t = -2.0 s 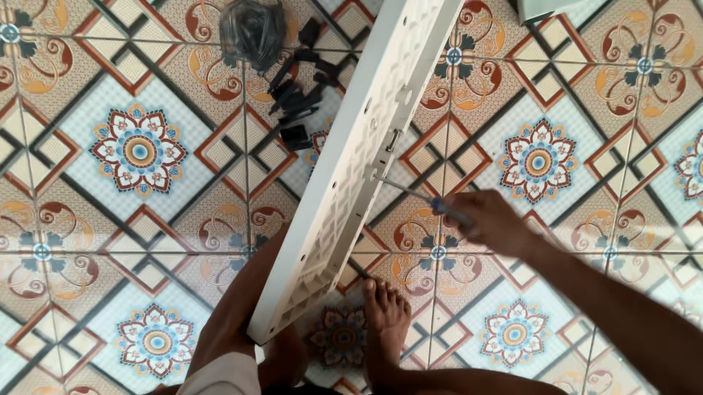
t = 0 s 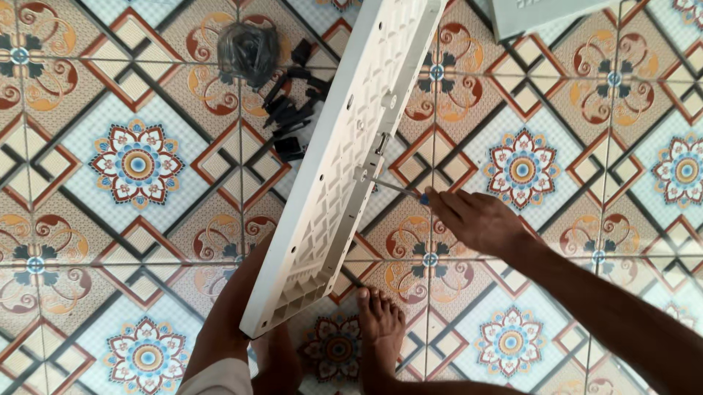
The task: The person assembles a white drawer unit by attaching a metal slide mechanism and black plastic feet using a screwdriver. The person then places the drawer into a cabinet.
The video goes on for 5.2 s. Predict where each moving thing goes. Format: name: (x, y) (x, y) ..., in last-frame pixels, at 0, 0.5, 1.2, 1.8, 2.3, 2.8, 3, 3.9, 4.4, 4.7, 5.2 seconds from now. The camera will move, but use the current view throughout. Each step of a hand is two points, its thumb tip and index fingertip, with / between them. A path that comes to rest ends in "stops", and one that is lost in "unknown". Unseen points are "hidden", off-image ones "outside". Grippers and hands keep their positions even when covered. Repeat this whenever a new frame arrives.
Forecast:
white embossed door panel with black handle: (343, 165) (342, 163) (394, 179) (384, 172) (393, 166) (411, 133) (402, 154) (390, 223) (376, 218) (343, 216) (19, 208)
blue-handled screwdriver: (422, 197) (422, 194) (438, 210) (433, 202) (387, 155) stops
left hand: (356, 148)/(348, 155) (361, 145)/(353, 153) (372, 155)/(362, 157) (374, 139)/(365, 148) (373, 142)/(363, 149) (362, 155)/(356, 146) (354, 167)/(346, 152) (352, 151)/(352, 156) (323, 122)/(337, 106) (288, 118)/(310, 97) outside/(42, 131)
right hand: (442, 213)/(430, 188) (434, 209)/(431, 198) (441, 200)/(436, 223) (435, 217)/(434, 224) (447, 191)/(452, 174) outside/(485, 350) outside/(450, 343) (410, 185)/(418, 169) (393, 239)/(394, 221) (331, 273)/(348, 232) outside

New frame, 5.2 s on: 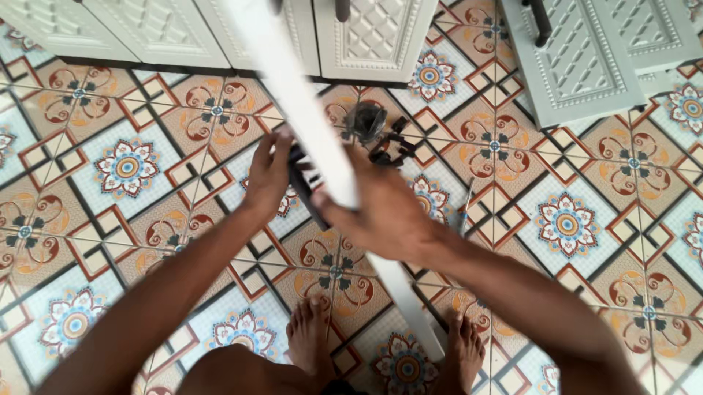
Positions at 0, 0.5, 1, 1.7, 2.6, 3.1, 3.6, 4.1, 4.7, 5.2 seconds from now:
white embossed door panel with black handle: (324, 159) (260, 196) (273, 174) (277, 169) (276, 154) (266, 151) (402, 113) (294, 157) (325, 213) (333, 210)
left hand: (292, 136)/(296, 138) (281, 177)/(302, 171) (293, 158)/(309, 152) (295, 148)/(303, 137) (316, 148)/(315, 126) (302, 158)/(291, 124) (346, 142)/(326, 84) (298, 156)/(287, 132) (177, 212)/(195, 204) (234, 200)/(219, 201)
right hand: (325, 198)/(333, 150) (321, 137)/(317, 135) (375, 126)/(369, 112) (386, 133)/(384, 126) (372, 138)/(370, 137) (373, 106)/(367, 108) (408, 101)/(388, 101) (379, 125)/(375, 124) (376, 157)/(382, 153) (347, 169)/(348, 166)

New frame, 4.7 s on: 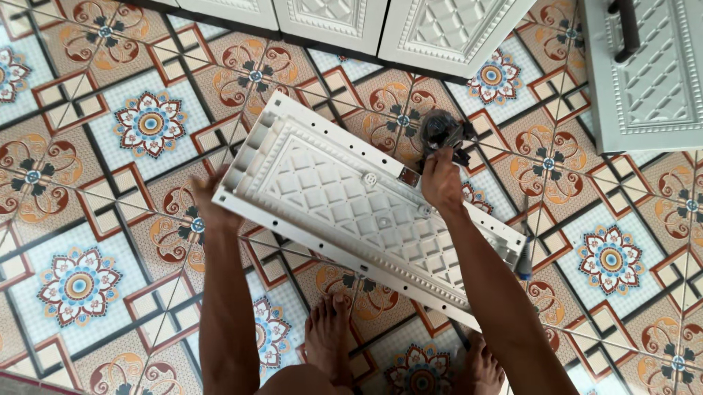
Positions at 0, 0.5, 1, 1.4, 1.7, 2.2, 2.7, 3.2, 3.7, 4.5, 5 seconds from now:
white embossed door panel with black handle: (368, 208) (378, 207) (379, 214) (365, 234) (350, 179) (270, 125) (279, 184) (296, 190) (291, 198) (300, 192) (300, 192)
blue-handled screwdriver: (527, 241) (527, 241) (527, 241) (527, 241) (527, 241) (527, 241) (527, 241) (527, 241) (527, 241) (527, 241) (545, 246)
small metal screw: hidden hidden hidden hidden hidden hidden (276, 225) (282, 238) (295, 224) (401, 199) (389, 203)
left hand: (204, 182)/(223, 174) (266, 177)/(249, 175) (366, 188)/(373, 149) (351, 206)/(348, 185) (281, 183)/(270, 165) (237, 177)/(240, 176) (271, 234)/(273, 234) (282, 229)/(285, 225) (275, 237)/(255, 227) (392, 207)/(396, 197) (493, 238)/(500, 236)
right hand: (430, 155)/(437, 151) (404, 166)/(405, 163) (379, 181)/(382, 172) (430, 168)/(434, 165) (498, 159)/(497, 157) (266, 165)/(269, 158) (278, 224)/(277, 218) (287, 238)/(282, 231) (295, 224)/(292, 218) (414, 202)/(407, 194) (536, 249)/(559, 244)

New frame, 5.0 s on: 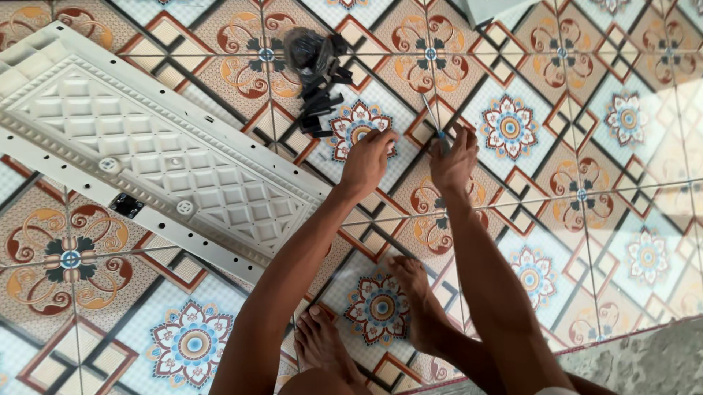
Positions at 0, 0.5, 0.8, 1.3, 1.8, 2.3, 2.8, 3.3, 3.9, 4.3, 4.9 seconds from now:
white embossed door panel with black handle: (159, 159) (159, 159) (159, 159) (159, 159) (159, 159) (173, 176) stops
blue-handled screwdriver: (440, 133) (338, 116) (207, 170) (180, 181) (232, 159) (179, 225) (185, 220) (193, 189) (182, 184) (181, 183) (214, 192)
small metal screw: (261, 148) (250, 157) (186, 196) (149, 240) hidden hidden hidden hidden hidden hidden (163, 217)
left hand: (387, 143)/(393, 139) (250, 162)/(249, 153) (187, 196)/(181, 192) (154, 246)/(145, 240) (131, 248)/(116, 239) (147, 237)/(118, 238) (150, 239)/(120, 237) (156, 236)/(107, 237) (173, 232)/(152, 224) (176, 220)/(161, 217) (169, 221)/(159, 222)
right hand: (438, 141)/(455, 127) (329, 138)/(331, 138) (193, 194)/(196, 188) (166, 218)/(173, 215) (219, 183)/(219, 179) (181, 239)/(174, 228) (192, 236)/(189, 221) (186, 216)/(192, 211) (170, 213)/(180, 208) (168, 215)/(185, 207) (221, 203)/(201, 189)

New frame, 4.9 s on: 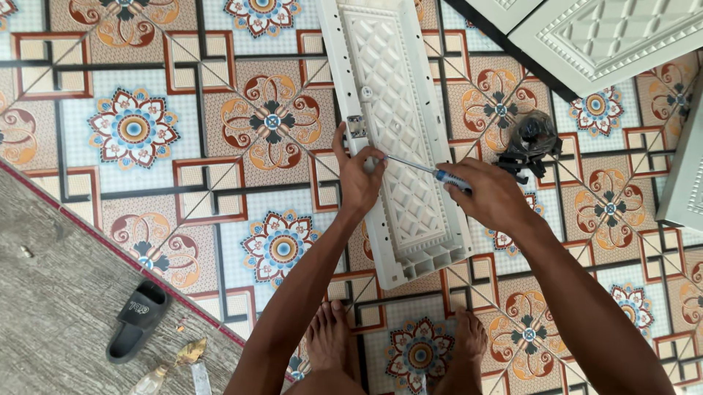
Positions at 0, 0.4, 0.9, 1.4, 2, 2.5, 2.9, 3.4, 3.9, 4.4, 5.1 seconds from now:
white embossed door panel with black handle: (393, 137) (394, 138) (392, 137) (395, 127) (396, 119) (386, 110) (382, 101) (387, 106) (385, 97) (393, 103) (394, 94)
blue-handled screwdriver: (437, 173) (439, 173) (437, 158) (431, 148) (432, 137) (411, 140) (405, 130) (421, 137) (419, 120) (389, 133) (440, 121)
left hand: (384, 162)/(381, 158) (383, 163)/(381, 159) (381, 164)/(381, 160) (382, 162)/(382, 153) (377, 168)/(338, 142) (373, 165)/(355, 156) (370, 159)/(352, 150) (373, 163)/(352, 153) (372, 161)/(350, 149) (377, 158)/(353, 148) (386, 146)/(354, 139)
right hand: (449, 187)/(441, 166) (454, 188)/(443, 166) (452, 167)/(442, 154) (439, 152)/(450, 152) (454, 135)/(440, 131) (441, 139)/(426, 128) (431, 135)/(425, 126) (440, 140)/(438, 126) (432, 124)/(436, 116) (410, 128)/(411, 128) (459, 129)/(456, 116)

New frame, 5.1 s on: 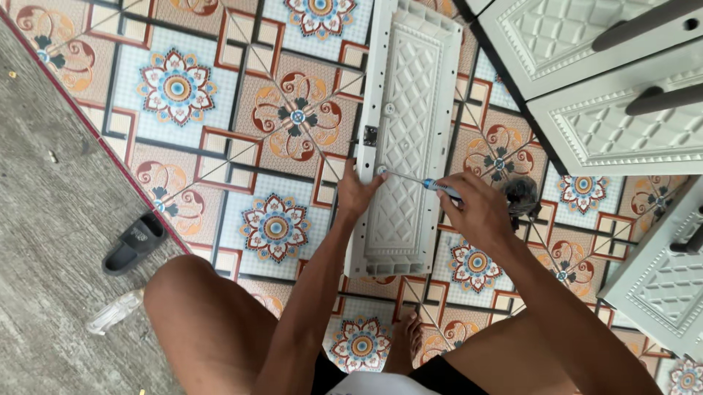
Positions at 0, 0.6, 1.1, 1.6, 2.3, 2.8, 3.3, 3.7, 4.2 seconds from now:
blue-handled screwdriver: (427, 183) (424, 192) (410, 186) (421, 174) (412, 177) (415, 177) (411, 174) (414, 172) (423, 177)
right hand: (439, 195)/(441, 184) (436, 200)/(438, 190) (419, 199)/(419, 190) (434, 178)/(440, 171) (414, 181)/(426, 176) (422, 175)/(436, 169) (426, 180)/(436, 170) (427, 177)/(434, 166) (432, 174)/(452, 180)

